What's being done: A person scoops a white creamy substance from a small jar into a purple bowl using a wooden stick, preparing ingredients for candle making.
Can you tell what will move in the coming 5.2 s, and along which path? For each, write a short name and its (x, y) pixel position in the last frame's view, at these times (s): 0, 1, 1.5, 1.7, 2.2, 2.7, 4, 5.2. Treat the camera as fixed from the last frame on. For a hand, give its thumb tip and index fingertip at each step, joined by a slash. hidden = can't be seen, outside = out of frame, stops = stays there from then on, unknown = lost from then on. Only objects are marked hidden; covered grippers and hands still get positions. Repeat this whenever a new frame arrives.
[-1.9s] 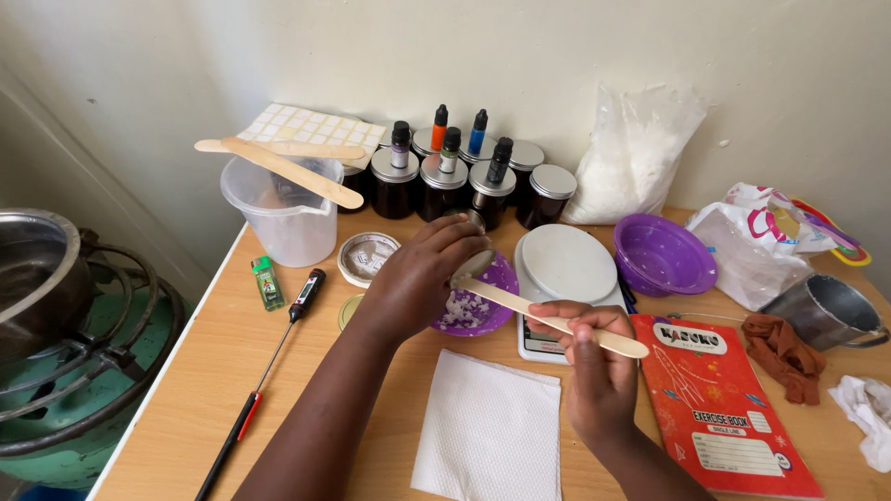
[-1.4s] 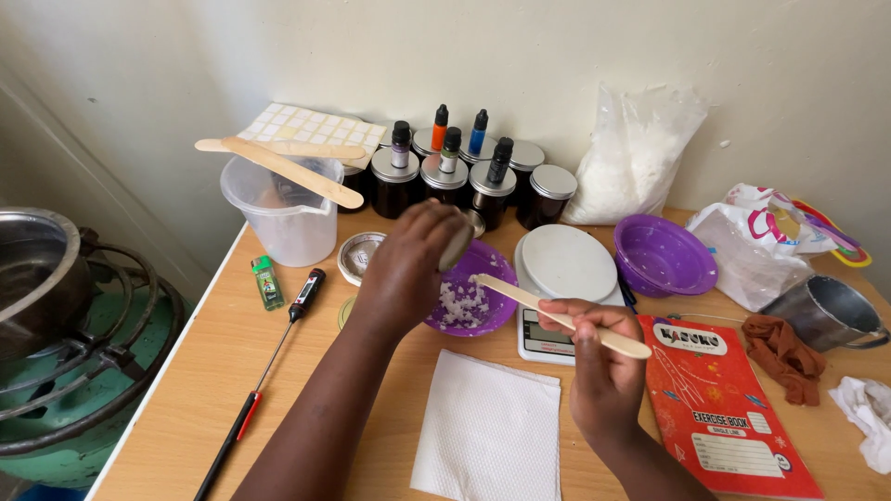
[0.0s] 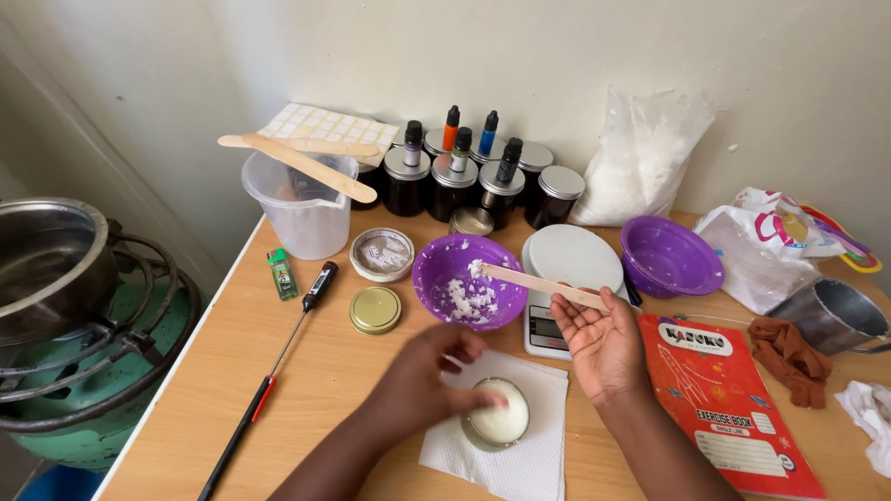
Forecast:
wooden stick: (550, 287) (558, 291) (555, 298) (555, 298) (556, 299) (557, 298) (556, 299) (567, 307)
wooden stick: (309, 167) (439, 183) (493, 257) (443, 251) (458, 236) (462, 241) (471, 295) (475, 297)
left hand: (495, 399)/(479, 355) (435, 281)/(449, 278) (479, 339)/(479, 315) (464, 342)/(475, 323) (450, 310)/(467, 315) (443, 294)/(478, 321) (447, 332)/(442, 350) (429, 360)/(439, 350)

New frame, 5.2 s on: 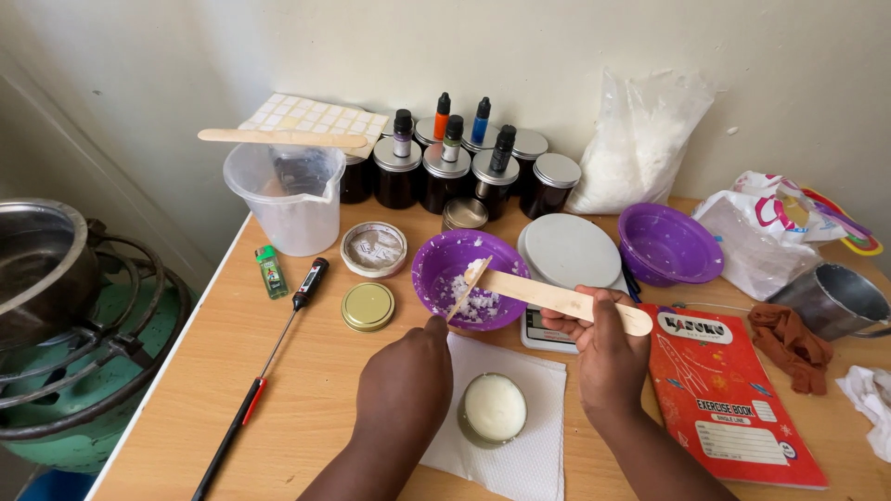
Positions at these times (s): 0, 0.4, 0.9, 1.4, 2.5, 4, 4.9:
wooden stick: (562, 299) (575, 291) (559, 296) (580, 289) (553, 308) (548, 297) (580, 300)
wooden stick: (466, 292) (450, 282) (481, 296) (456, 285) (465, 282) (439, 288) (444, 290)
left hand: (422, 357)/(432, 346) (417, 339)/(421, 348) (441, 355)/(445, 339) (419, 342)/(425, 322) (436, 337)/(440, 310) (424, 325)/(415, 302) (422, 333)/(415, 296)
right hand: (601, 295)/(580, 291) (622, 291)/(605, 287) (598, 295)/(584, 291) (630, 294)/(615, 290) (565, 320)/(562, 323) (556, 312)/(553, 305) (625, 291)/(611, 302)

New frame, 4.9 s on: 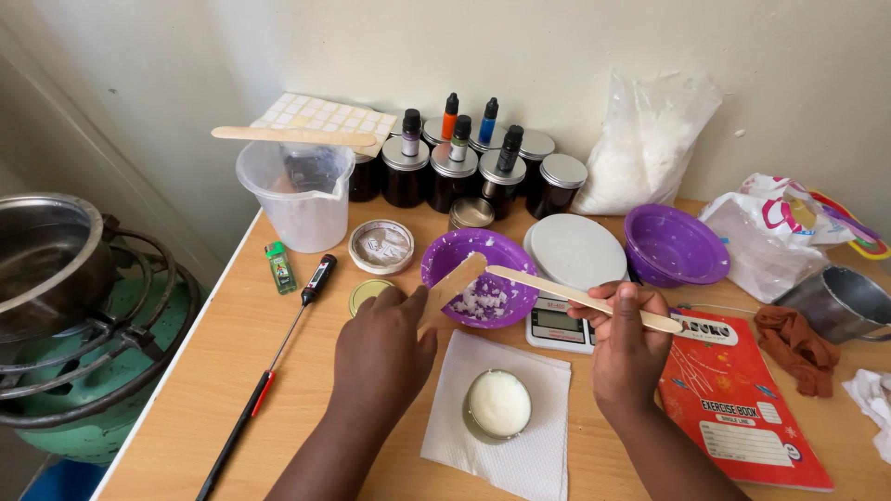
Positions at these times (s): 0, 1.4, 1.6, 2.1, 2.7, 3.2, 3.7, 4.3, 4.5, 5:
small glass jar of white wax: (497, 405) (497, 405) (497, 405) (512, 380) stops
wooden stick: (583, 299) (573, 279) (594, 309) (621, 336) (637, 338) (626, 335) (606, 339) (584, 345) (576, 349) (614, 339)
wooden stick: (448, 288) (430, 279) stops
left hand: (426, 330)/(420, 293) (424, 310)/(431, 273) (489, 411)/(474, 355) (522, 431)/(498, 346) (523, 429)/(507, 356) (524, 429)/(511, 358) (523, 429)/(508, 356) (524, 429)/(515, 359) (524, 430)/(516, 360) (513, 426)/(497, 345)
right hand: (628, 290)/(614, 301) (644, 269)/(628, 271) (662, 272)/(645, 278) (691, 303)/(677, 290) (683, 309)/(695, 290) (671, 305)/(681, 284) (649, 303)/(654, 291) (625, 311)/(626, 298) (613, 316)/(615, 303) (657, 306)/(657, 291)

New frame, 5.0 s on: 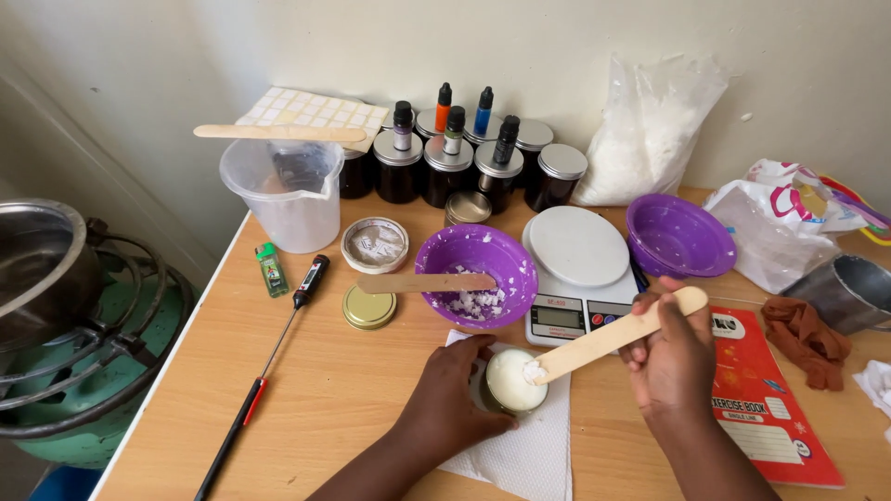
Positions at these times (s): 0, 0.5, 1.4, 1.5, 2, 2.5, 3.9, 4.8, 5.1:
wooden stick: (617, 335) (641, 334) (619, 334) (615, 336) (597, 341) (581, 347) (632, 328) (595, 336) (573, 345)
left hand: (513, 427)/(497, 344) (514, 427)/(505, 358) stops
right hand: (662, 301)/(661, 285) (687, 301)/(700, 280) (660, 301)/(667, 285) (657, 301)/(663, 287) (639, 307)/(643, 292) (619, 313)/(621, 300) (678, 297)/(683, 290) (638, 300)/(635, 292) (610, 310)/(610, 304)

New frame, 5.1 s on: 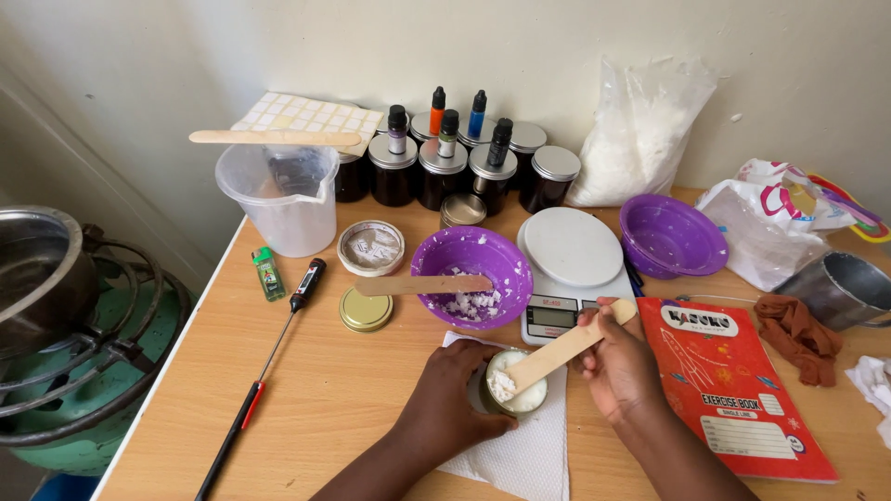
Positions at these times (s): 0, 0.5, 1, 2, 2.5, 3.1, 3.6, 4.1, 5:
wooden stick: (568, 345) (633, 329) (640, 331) (604, 332) (578, 339) (643, 332) (628, 328) (593, 337) (636, 335)
right hand: (605, 309)/(604, 303) (676, 295)/(677, 282) (682, 301)/(692, 289) (648, 299)/(649, 292) (622, 303)/(620, 296) (688, 303)/(695, 292) (670, 296)/(675, 287) (630, 299)/(629, 292) (679, 309)/(689, 296)

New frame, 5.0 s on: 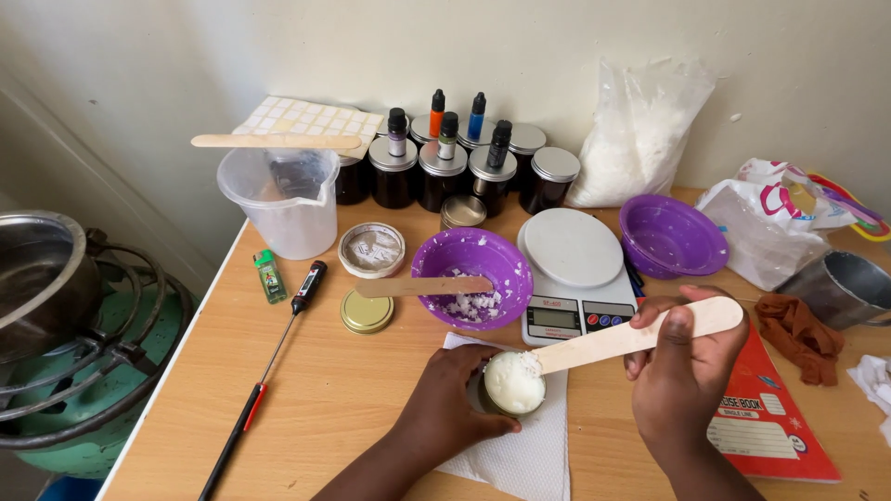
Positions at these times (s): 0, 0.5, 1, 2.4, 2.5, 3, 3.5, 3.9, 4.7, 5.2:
wooden stick: (635, 335) (612, 330) (579, 328) (634, 331) (631, 331) (609, 325) (587, 328) (606, 325) (646, 334) (631, 323)
left hand: (517, 434)/(504, 357) (518, 434)/(513, 359) (519, 437)/(517, 365) (518, 432)/(513, 362) (518, 433)/(514, 362) (516, 435)/(509, 357) (518, 435)/(515, 361) (516, 433)/(508, 358) (513, 429)/(522, 345) (516, 432)/(500, 342)
right hand: (678, 309)/(688, 297) (660, 300)/(665, 294) (619, 291)/(616, 285) (674, 303)/(685, 295) (672, 302)/(681, 296) (653, 294)/(654, 288) (628, 294)/(625, 287) (655, 294)/(651, 281) (686, 315)/(692, 300) (668, 290)/(673, 281)

